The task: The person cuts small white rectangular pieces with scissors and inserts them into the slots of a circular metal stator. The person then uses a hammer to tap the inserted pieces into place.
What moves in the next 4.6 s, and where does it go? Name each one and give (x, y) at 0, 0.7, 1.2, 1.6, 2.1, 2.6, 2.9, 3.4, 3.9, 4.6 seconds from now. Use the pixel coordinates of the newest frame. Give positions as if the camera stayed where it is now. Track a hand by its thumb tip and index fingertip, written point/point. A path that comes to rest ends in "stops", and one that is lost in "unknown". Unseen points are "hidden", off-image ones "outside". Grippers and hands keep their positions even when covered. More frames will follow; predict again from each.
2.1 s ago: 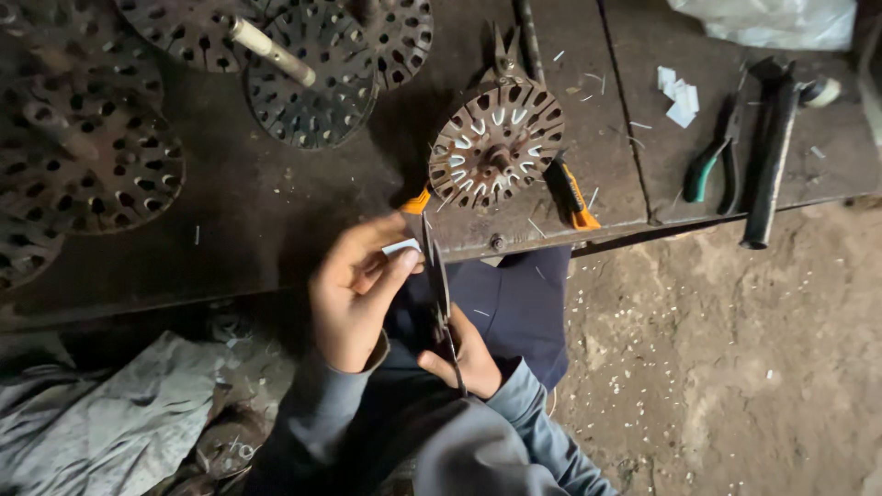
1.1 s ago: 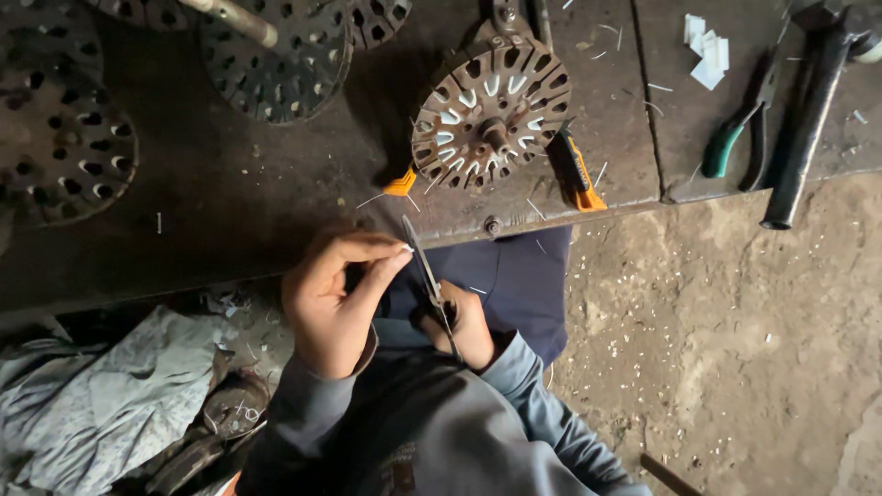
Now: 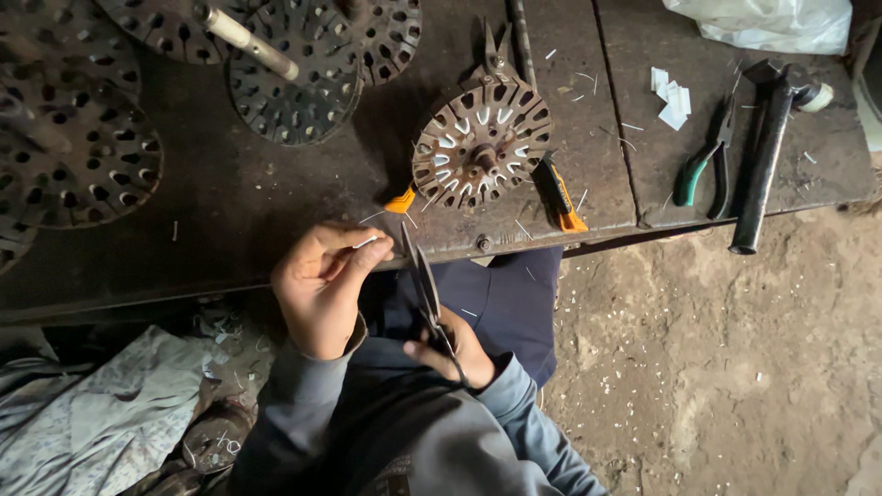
small white rectangular piece: (369, 242) (397, 231) (402, 234) (400, 239) (400, 236) (400, 242) (397, 244) (393, 247) (391, 246) (367, 213)
left hand: (377, 247)/(368, 236) (394, 233)/(394, 217) (389, 234)/(392, 218) (390, 233)/(388, 227) (385, 232)/(389, 222) (391, 236)/(390, 228) (394, 243)/(391, 228) (394, 243)/(390, 234) (395, 244)/(389, 235) (363, 222)/(367, 189)

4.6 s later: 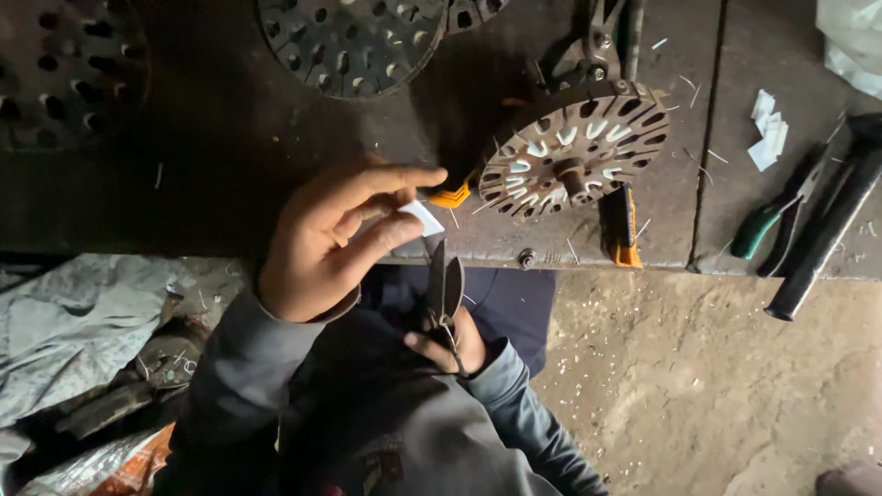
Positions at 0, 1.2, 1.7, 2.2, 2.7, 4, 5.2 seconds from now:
large metal scissors: (442, 317) (448, 318) (444, 317) (448, 348) (463, 351) (487, 363) (487, 363)
small white rectangular piece: (422, 218) (454, 253) (451, 252) (432, 277) (511, 298) (536, 326) (633, 146)
left hand: (415, 228)/(427, 187) (441, 250)/(433, 236) (439, 250)/(433, 237) (423, 286)/(412, 273) (493, 308)/(499, 292) (520, 335)/(514, 334) (671, 98)/(662, 79)
right hand: (411, 338)/(429, 333) (412, 342)/(428, 330) (420, 335)/(432, 335) (480, 380)/(492, 328) (501, 391)/(484, 346) (549, 343)/(548, 334) (631, 151)/(640, 171)

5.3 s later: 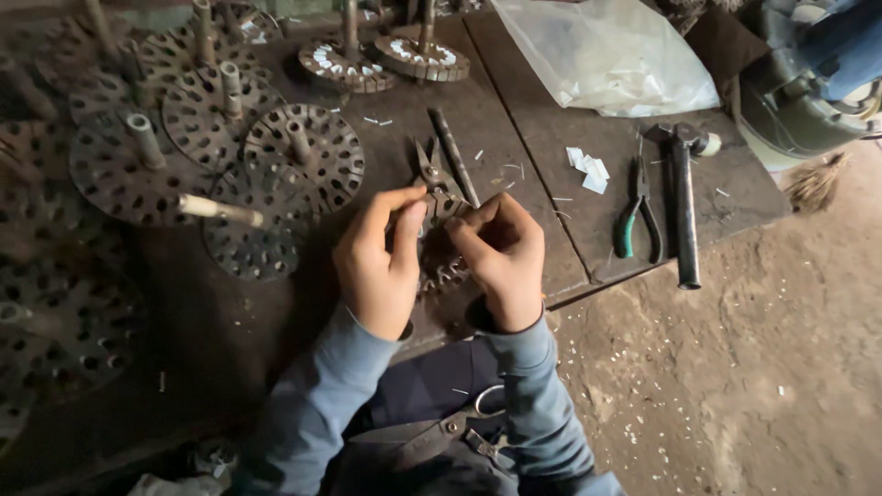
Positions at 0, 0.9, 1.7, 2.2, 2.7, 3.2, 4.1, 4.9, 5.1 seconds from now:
large metal scissors: (452, 427) (452, 427) (452, 427) (452, 427) (452, 427) (452, 427) (493, 436) (400, 437) (399, 435)
round metal stator with white inserts: (438, 245) (429, 239) (437, 242) (432, 338) (436, 247) stops
left hand: (417, 202)/(416, 190) (430, 229)/(414, 193) (451, 249)/(421, 218) (450, 354)/(445, 313) (426, 243)/(406, 194) (631, 245)/(617, 191) (562, 280)/(598, 253) (327, 383)/(320, 359) (350, 374)/(346, 356)
right hand: (455, 226)/(472, 231) (449, 234)/(457, 227) (467, 245)/(479, 216) (480, 344)/(498, 334) (496, 281)/(513, 253) (509, 457)/(502, 429) (533, 427)/(526, 400) (420, 458)/(409, 425) (419, 459)/(400, 411)

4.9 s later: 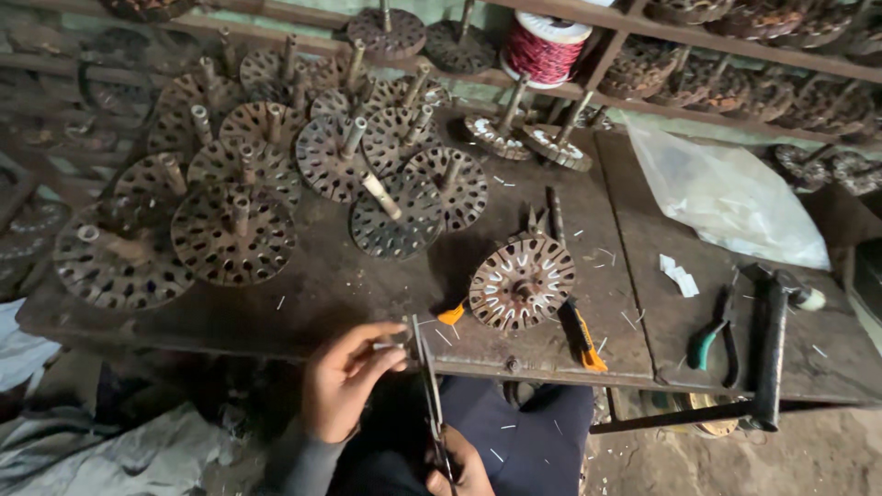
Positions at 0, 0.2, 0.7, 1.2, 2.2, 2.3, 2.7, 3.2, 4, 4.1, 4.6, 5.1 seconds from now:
large metal scissors: (437, 427) (439, 428) (441, 428) (440, 423) (439, 420) (437, 418) (440, 421) (441, 423) (443, 437) (440, 441) (422, 441) (423, 449)
small white rectangular piece: (393, 344) (408, 346) (413, 358) (418, 363) (424, 367) (421, 362) (403, 350) (405, 345) (432, 346) (422, 340) (419, 352) (403, 331)
left hand: (394, 356)/(396, 334) (416, 355)/(418, 340) (417, 360)/(417, 354) (416, 370)/(418, 361) (418, 373)/(419, 365) (418, 369)/(418, 360) (393, 354)/(396, 343) (407, 356)/(397, 348) (423, 346)/(421, 332) (415, 342)/(414, 327) (414, 356)/(423, 332) (399, 339)/(395, 312)
right hand: (430, 483)/(427, 453) (429, 484)/(423, 437) (413, 462)/(422, 424) (415, 461)/(422, 433) (427, 450)/(433, 449) (425, 448)/(430, 445) (420, 453)/(436, 458) (422, 460)/(444, 466) outside/(436, 475) outside/(432, 480) outside outside

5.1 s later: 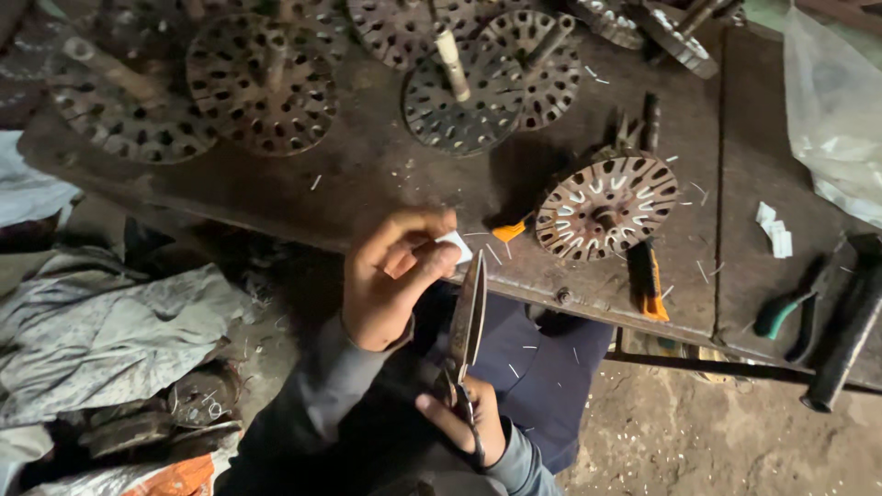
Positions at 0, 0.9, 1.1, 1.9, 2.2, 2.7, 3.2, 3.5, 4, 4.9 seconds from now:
large metal scissors: (456, 375) (448, 372) (449, 374) (462, 389) (482, 387) stops
round metal stator with white inserts: (606, 208) (606, 208) (606, 208) (606, 208) (606, 208) (606, 208) (606, 208) (606, 208) (619, 195) (605, 237)
small white rectangular piece: (455, 247) (457, 265) (452, 260) (488, 286) (442, 252) (550, 347) (549, 344) (540, 332) (636, 202) (636, 244)
left hand: (449, 255)/(447, 222) (455, 270)/(456, 263) (448, 273)/(446, 240) (477, 294)/(485, 275) (431, 250)/(431, 232) (538, 343)/(542, 329) (537, 347)/(528, 344) (532, 337)/(522, 335) (619, 169)/(619, 140) (624, 251)/(653, 207)
right hand: (425, 402)/(453, 416) (417, 422)/(429, 406) (418, 423)/(429, 405) (428, 406)/(458, 421) (483, 424)/(495, 412) (546, 370)/(556, 358) (556, 356)/(555, 347) (552, 337)/(553, 332) (635, 221)/(653, 224) (632, 260)/(677, 225)

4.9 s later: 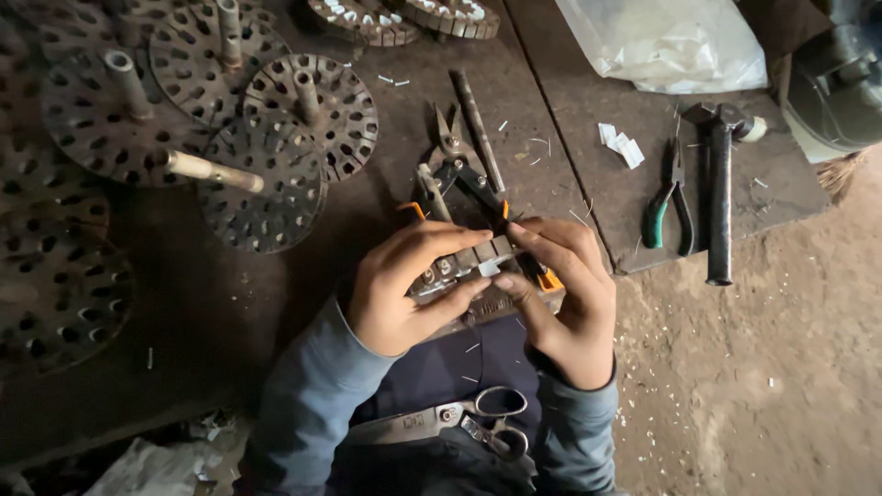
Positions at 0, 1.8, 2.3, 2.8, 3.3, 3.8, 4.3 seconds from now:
round metal stator with white inserts: (462, 269) (506, 113) (535, 32) (526, 27) stops
dark round metal stator with empty slots: (44, 296) (44, 296) (44, 296) (27, 284) (386, 353) (483, 267) (462, 244)
left hand: (480, 280)/(480, 235) (430, 271)/(380, 225) (435, 271)/(397, 239) (30, 314)/outside (312, 413)/(314, 348) (459, 281)/(452, 253) (414, 253)/(393, 235)
right hand: (496, 278)/(514, 231) (555, 31)/(547, 65) outside (650, 249)/(631, 251) (501, 416)/(496, 310) (542, 265)/(528, 251) (524, 352)/(534, 334)

